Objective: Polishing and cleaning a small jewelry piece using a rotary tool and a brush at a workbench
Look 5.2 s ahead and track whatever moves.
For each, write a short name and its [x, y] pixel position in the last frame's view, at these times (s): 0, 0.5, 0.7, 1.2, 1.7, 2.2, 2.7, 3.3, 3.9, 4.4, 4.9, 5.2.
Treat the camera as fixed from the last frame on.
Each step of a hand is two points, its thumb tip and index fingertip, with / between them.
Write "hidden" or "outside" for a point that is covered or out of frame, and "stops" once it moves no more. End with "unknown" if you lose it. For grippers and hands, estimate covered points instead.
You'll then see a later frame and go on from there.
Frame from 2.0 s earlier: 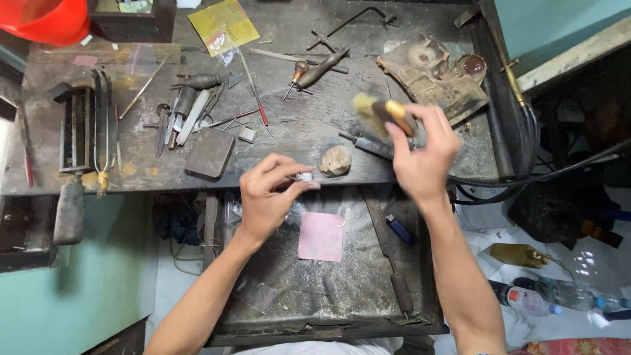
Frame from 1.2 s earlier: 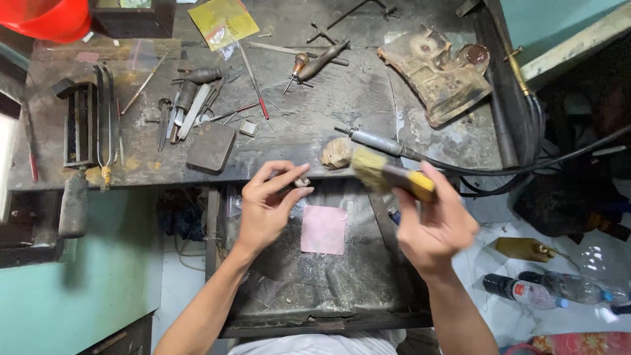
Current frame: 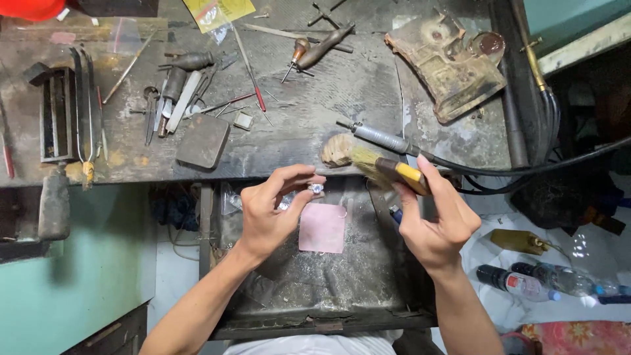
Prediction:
yellow-handled paintbrush: [390, 171] [406, 200] [371, 178] [381, 181] [394, 184] [383, 187] [444, 192] [362, 180] [344, 176] [325, 200] [329, 197] [330, 190]
silver ring: [317, 188] [319, 186] [307, 186] [304, 182] [312, 188] [315, 193] [319, 190] [304, 177] hidden hidden hidden hidden
left hand: [316, 189]/[314, 170] [313, 188]/[315, 169] [306, 189]/[304, 167] [307, 181]/[300, 155] [307, 189]/[309, 157] [321, 198]/[313, 183] [326, 198]/[329, 183] [308, 185]/[304, 164] [295, 185]/[305, 187] [307, 202]/[312, 194] [321, 208]/[310, 187] [302, 192]/[298, 193]
right hand: [403, 177]/[419, 162] [428, 220]/[442, 200] [390, 184]/[394, 178] [393, 190]/[406, 176] [405, 193]/[421, 178] [394, 199]/[410, 180] [445, 199]/[489, 191] [379, 188]/[384, 172] [347, 190]/[356, 173] [332, 214]/[336, 205] [341, 214]/[344, 212] [340, 204]/[345, 200]

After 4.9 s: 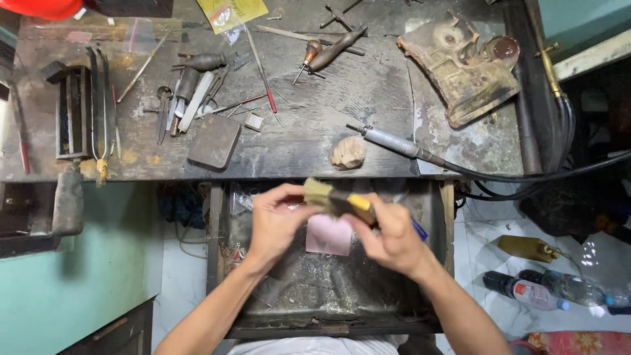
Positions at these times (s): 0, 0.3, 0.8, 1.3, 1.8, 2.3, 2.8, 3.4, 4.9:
yellow-handled paintbrush: [337, 199] [338, 192] [337, 189] [423, 94] stops
silver ring: hidden hidden hidden [307, 195] [316, 214] [329, 200] [331, 198] [321, 208] [296, 209]
small clear zip bag of rings: [243, 202] [243, 202] [243, 202] [243, 202] [243, 202] [243, 202] [268, 207] [296, 209] [289, 213]
left hand: [329, 210]/[318, 189] [310, 194]/[306, 195] [319, 194]/[311, 183] [312, 198]/[304, 177] [308, 215]/[306, 195] [232, 224]/[243, 189] [262, 199]/[266, 189] [276, 204]/[282, 203] [293, 218]/[282, 213]
right hand: [349, 217]/[352, 215] [348, 207]/[353, 203] [354, 208]/[355, 201] [426, 114]/[446, 100] [318, 219]/[315, 209] [332, 205]/[333, 189] [334, 202]/[334, 196] [322, 212]/[322, 208] [297, 213]/[299, 207]

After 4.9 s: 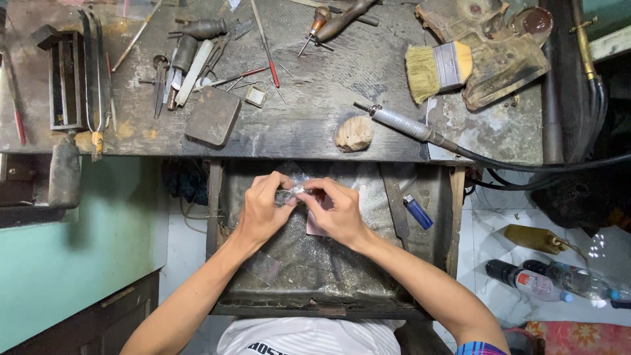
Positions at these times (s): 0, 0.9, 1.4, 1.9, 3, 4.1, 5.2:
left hand: [296, 199]/[285, 193] [271, 187]/[268, 163] [272, 185]/[268, 171] [291, 185]/[293, 181] [291, 188]/[291, 184] [284, 204]/[281, 201] [295, 200]/[295, 202]
right hand: [300, 194]/[302, 188] [298, 188]/[293, 187] [295, 189]/[285, 180] [312, 170]/[309, 159] [309, 183]/[307, 164] [302, 197]/[304, 198] [302, 199]/[307, 202]

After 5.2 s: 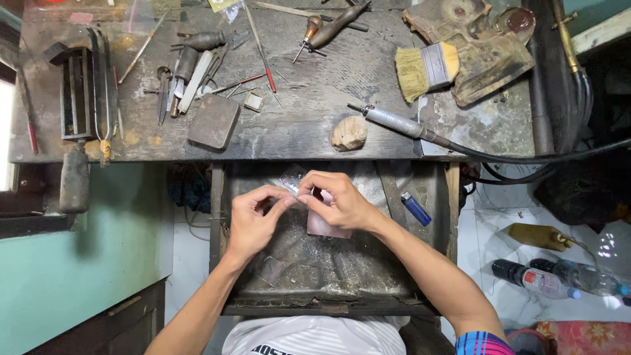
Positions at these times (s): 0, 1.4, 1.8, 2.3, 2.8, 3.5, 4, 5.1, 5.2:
yellow-handled paintbrush: [427, 68] [427, 68] [427, 68] [427, 68] [427, 68] [420, 61] [416, 66] [357, 189] [349, 193]
small clear zip bag of rings: [293, 187] [250, 181] stops
small flat metal bar: hidden hidden hidden [327, 179] [324, 178] [329, 186] [330, 191] [314, 185] [314, 188]
left hand: [294, 198]/[294, 200] [309, 198]/[310, 195] [337, 187]/[339, 183] [328, 180]/[325, 170] [330, 190]/[325, 170] [323, 187]/[333, 174] [330, 197]/[331, 180] [311, 188]/[310, 174] [317, 195]/[318, 181]
right hand: [300, 196]/[305, 199] [358, 206]/[358, 196] [349, 199]/[348, 193] [350, 197]/[348, 198] [353, 190]/[353, 192] [400, 86]/[440, 47] [406, 81]/[428, 45] [361, 199]/[363, 184] [355, 203]/[358, 186]

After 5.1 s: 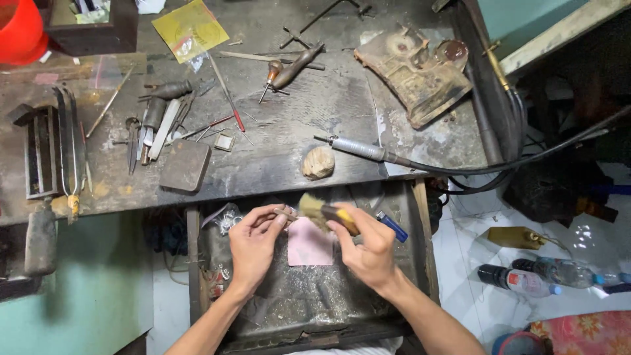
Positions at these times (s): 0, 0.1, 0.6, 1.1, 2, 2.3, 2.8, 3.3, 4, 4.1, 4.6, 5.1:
yellow-handled paintbrush: [327, 213] [321, 218] [325, 226] [327, 223] [354, 160] [342, 185] [307, 167] [271, 148] [259, 194] [253, 153] [276, 193] [364, 164]
small flat metal bar: [287, 214] [288, 216] [293, 227] hidden hidden hidden hidden hidden hidden hidden hidden [250, 240]
left hand: [285, 217]/[282, 203] [291, 223]/[291, 209] [283, 221]/[287, 208] [299, 236]/[294, 218] [307, 256]/[308, 230] [301, 256]/[298, 229] [267, 249]/[263, 233] [261, 249]/[259, 235] [248, 240]/[260, 221] [255, 242]/[268, 234] [257, 246]/[258, 241] [259, 243]/[262, 224]
right hand: [332, 223]/[333, 208] [327, 227]/[328, 210] [323, 229]/[332, 216] [327, 229]/[332, 216] [359, 171]/[344, 163] [364, 203]/[339, 186] [312, 137]/[292, 117] [272, 153]/[262, 134] [292, 195]/[270, 197] [271, 162]/[253, 162] [308, 199]/[277, 209] [381, 184]/[346, 168]

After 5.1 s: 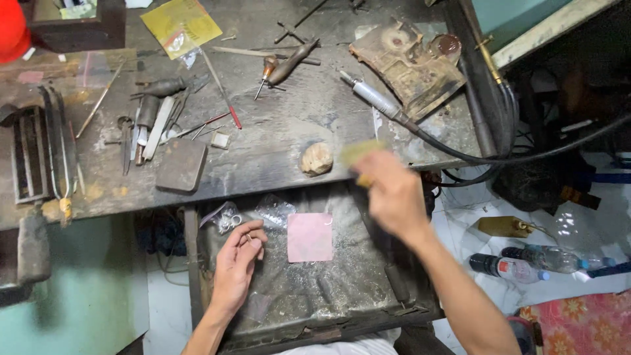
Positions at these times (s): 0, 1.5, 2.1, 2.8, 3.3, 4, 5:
yellow-handled paintbrush: [363, 161] [354, 133] stops
small flat metal bar: [249, 240] [300, 192] [299, 200] [307, 191] stops
left hand: [259, 242]/[261, 223] [294, 187]/[293, 170] [288, 190]/[301, 191] [291, 193]/[292, 184] [292, 194]/[294, 186] [298, 197]/[298, 184] [294, 196]/[291, 182]
right hand: [379, 180]/[346, 165] [348, 163]/[345, 164] [307, 202]/[311, 203] [322, 200]/[321, 189] [321, 197]/[320, 191] stops

